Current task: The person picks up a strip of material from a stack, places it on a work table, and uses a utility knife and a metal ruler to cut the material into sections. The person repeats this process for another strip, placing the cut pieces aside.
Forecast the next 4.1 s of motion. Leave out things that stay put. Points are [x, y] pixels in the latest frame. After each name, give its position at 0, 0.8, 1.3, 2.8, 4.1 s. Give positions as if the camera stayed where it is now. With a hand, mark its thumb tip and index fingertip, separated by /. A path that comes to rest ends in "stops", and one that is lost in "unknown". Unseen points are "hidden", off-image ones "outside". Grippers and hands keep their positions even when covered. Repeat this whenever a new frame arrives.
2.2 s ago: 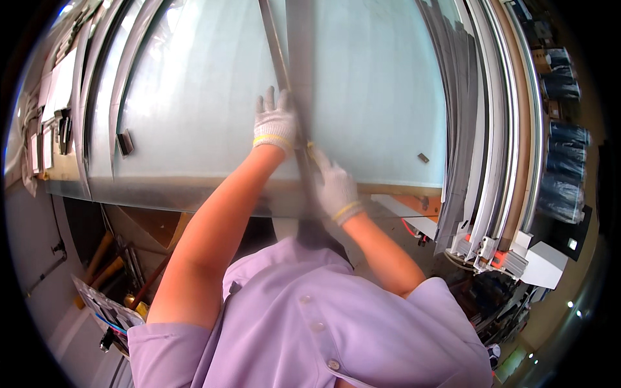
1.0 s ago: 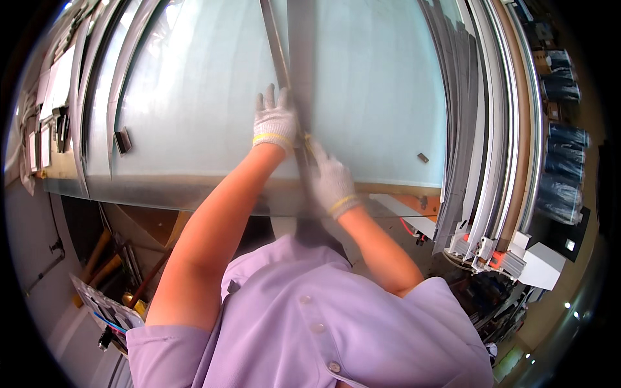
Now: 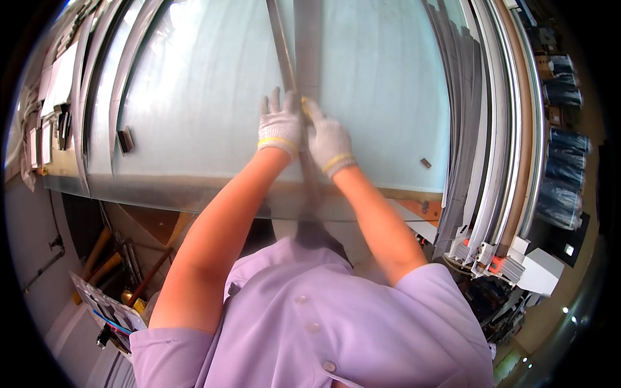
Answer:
yellow and black utility knife: [307, 107] [337, 177] [303, 92] [354, 138] [354, 138]
long metal ruler: [292, 93] [292, 93] [293, 93] [296, 94] [291, 107]
small gray offcut: hidden hidden hidden [321, 193] [219, 201]
right hand: [312, 127]/[308, 100] [339, 184]/[337, 158] [311, 111]/[307, 86] [326, 181]/[341, 161] [327, 183]/[338, 160]

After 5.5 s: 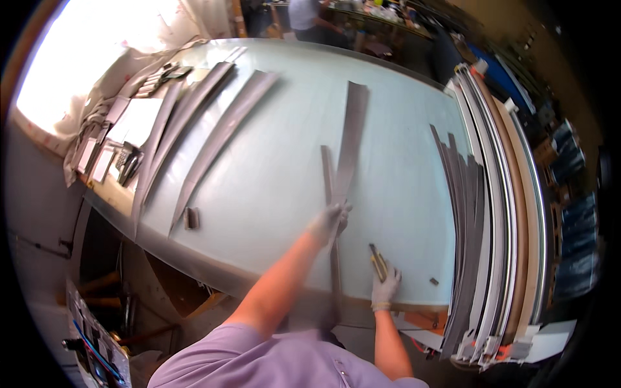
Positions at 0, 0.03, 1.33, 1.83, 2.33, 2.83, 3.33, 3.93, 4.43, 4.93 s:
tapered gray strip: [349, 155] [352, 157] [224, 147] stops
long dark gray strip: hidden hidden hidden [475, 254] [476, 263] [411, 244] [416, 240] [452, 222] [472, 235] [352, 212]
left hand: [342, 208]/[347, 205] [342, 203]/[346, 202] [248, 203]/[248, 187] [332, 276]/[341, 260] [341, 270]/[343, 255] [398, 291]/[397, 285] [434, 224]/[437, 213] [573, 221]/[564, 192] [575, 229]/[568, 210] [280, 78]/[316, 68]
right hand: [380, 272]/[391, 261] [379, 275]/[390, 264] [389, 273]/[404, 267] [441, 319]/[461, 313] [457, 322]/[456, 322] [386, 347]/[406, 331] [410, 339]/[439, 318] [401, 296]/[434, 273] [400, 297]/[431, 277] [412, 308]/[439, 285]

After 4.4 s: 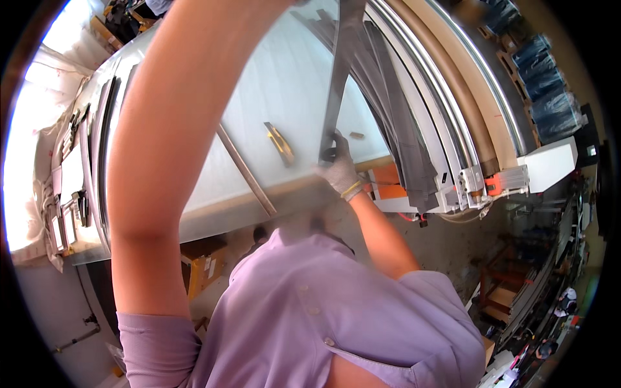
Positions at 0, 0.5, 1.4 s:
long dark gray strip: [342, 63] [203, 111] [298, 147]
left hand: outside [75, 73]/[89, 52] [237, 191]/[242, 196]
right hand: [313, 163]/[333, 128] [336, 169]/[347, 131] [340, 134]/[319, 108]

